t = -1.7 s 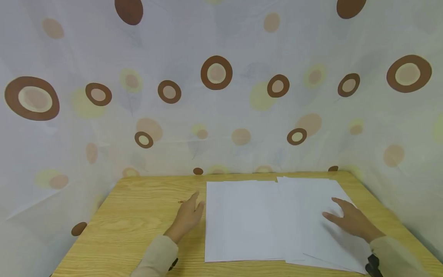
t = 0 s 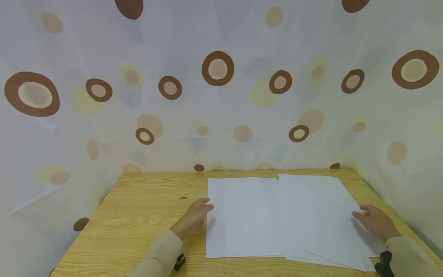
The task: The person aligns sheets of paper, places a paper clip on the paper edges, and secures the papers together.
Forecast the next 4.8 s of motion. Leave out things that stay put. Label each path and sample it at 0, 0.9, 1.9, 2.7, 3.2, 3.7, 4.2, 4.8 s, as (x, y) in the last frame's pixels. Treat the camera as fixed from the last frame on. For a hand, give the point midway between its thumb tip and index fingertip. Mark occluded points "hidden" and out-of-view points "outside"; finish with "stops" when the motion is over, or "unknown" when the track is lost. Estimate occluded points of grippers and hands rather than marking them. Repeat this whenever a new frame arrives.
left hand: (217, 200) (223, 200) (223, 198) (225, 196) (230, 196) (235, 198) (237, 197) (244, 204)
right hand: (357, 205) (349, 203) (347, 199) (343, 198) (340, 197) (337, 197) stops

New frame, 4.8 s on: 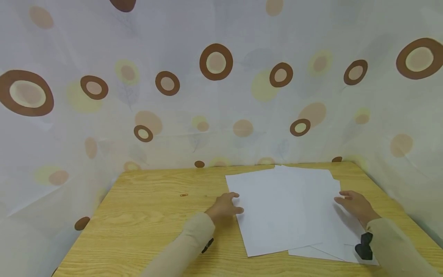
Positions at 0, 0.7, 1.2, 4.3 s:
stack of white paper sheets: (291, 212) (291, 214) (292, 214) (303, 215)
left hand: (245, 201) (248, 207) (249, 201) (275, 208)

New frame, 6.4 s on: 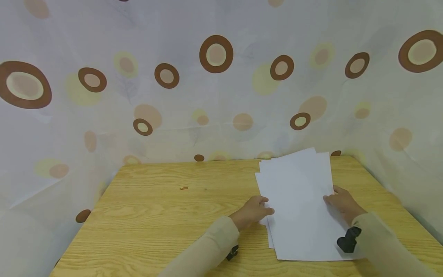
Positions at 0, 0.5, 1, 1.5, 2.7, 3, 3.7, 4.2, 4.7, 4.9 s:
stack of white paper sheets: (300, 205) (298, 200) (293, 194) (289, 194) (279, 160) (276, 155) (271, 155) (269, 160) (269, 164) (267, 167)
left hand: (275, 203) (263, 187) (258, 185) (258, 186) (245, 167) (240, 164) (237, 166) (238, 171) stops
right hand: (330, 189) (328, 185) (321, 182) (318, 181) (307, 165) (307, 164) (303, 168) (300, 172) stops

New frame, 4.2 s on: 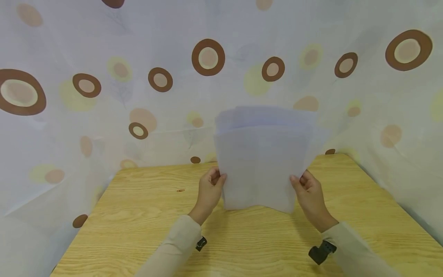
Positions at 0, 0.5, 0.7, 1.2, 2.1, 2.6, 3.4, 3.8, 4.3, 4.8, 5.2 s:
stack of white paper sheets: (262, 160) (262, 164) (261, 167) (261, 165) (258, 172) (258, 174) (256, 169) (254, 174) stops
left hand: (232, 171) (232, 173) (233, 174) (232, 174) (231, 173) (235, 166) (233, 165) (236, 173) (238, 175) (235, 166) (229, 147)
right hand: (292, 171) (292, 171) (292, 171) (294, 169) (289, 170) (287, 162) (279, 164) (275, 173) (277, 176) (278, 178) (280, 171)

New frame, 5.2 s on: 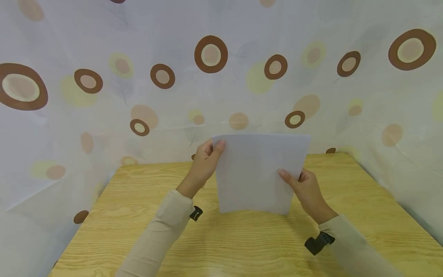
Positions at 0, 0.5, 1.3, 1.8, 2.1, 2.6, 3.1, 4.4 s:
left hand: (231, 145) (232, 146) (235, 148) (235, 147) (238, 148) (240, 149) (238, 148) (194, 188)
right hand: (282, 169) (288, 134) (254, 139) (288, 137) (292, 134) (267, 134) (260, 139) (256, 142)

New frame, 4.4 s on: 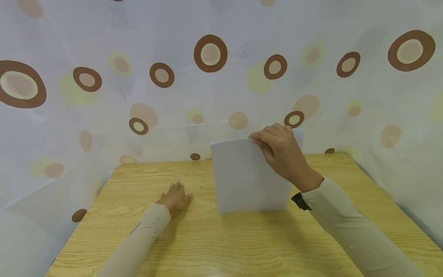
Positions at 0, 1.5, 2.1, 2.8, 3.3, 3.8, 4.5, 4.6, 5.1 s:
small red paper clip: hidden hidden hidden hidden hidden hidden (213, 189) (216, 182) (223, 156)
left hand: (193, 187) (212, 227) (208, 224) (206, 221) (206, 221) (203, 220) (219, 188) (221, 184) (226, 159)

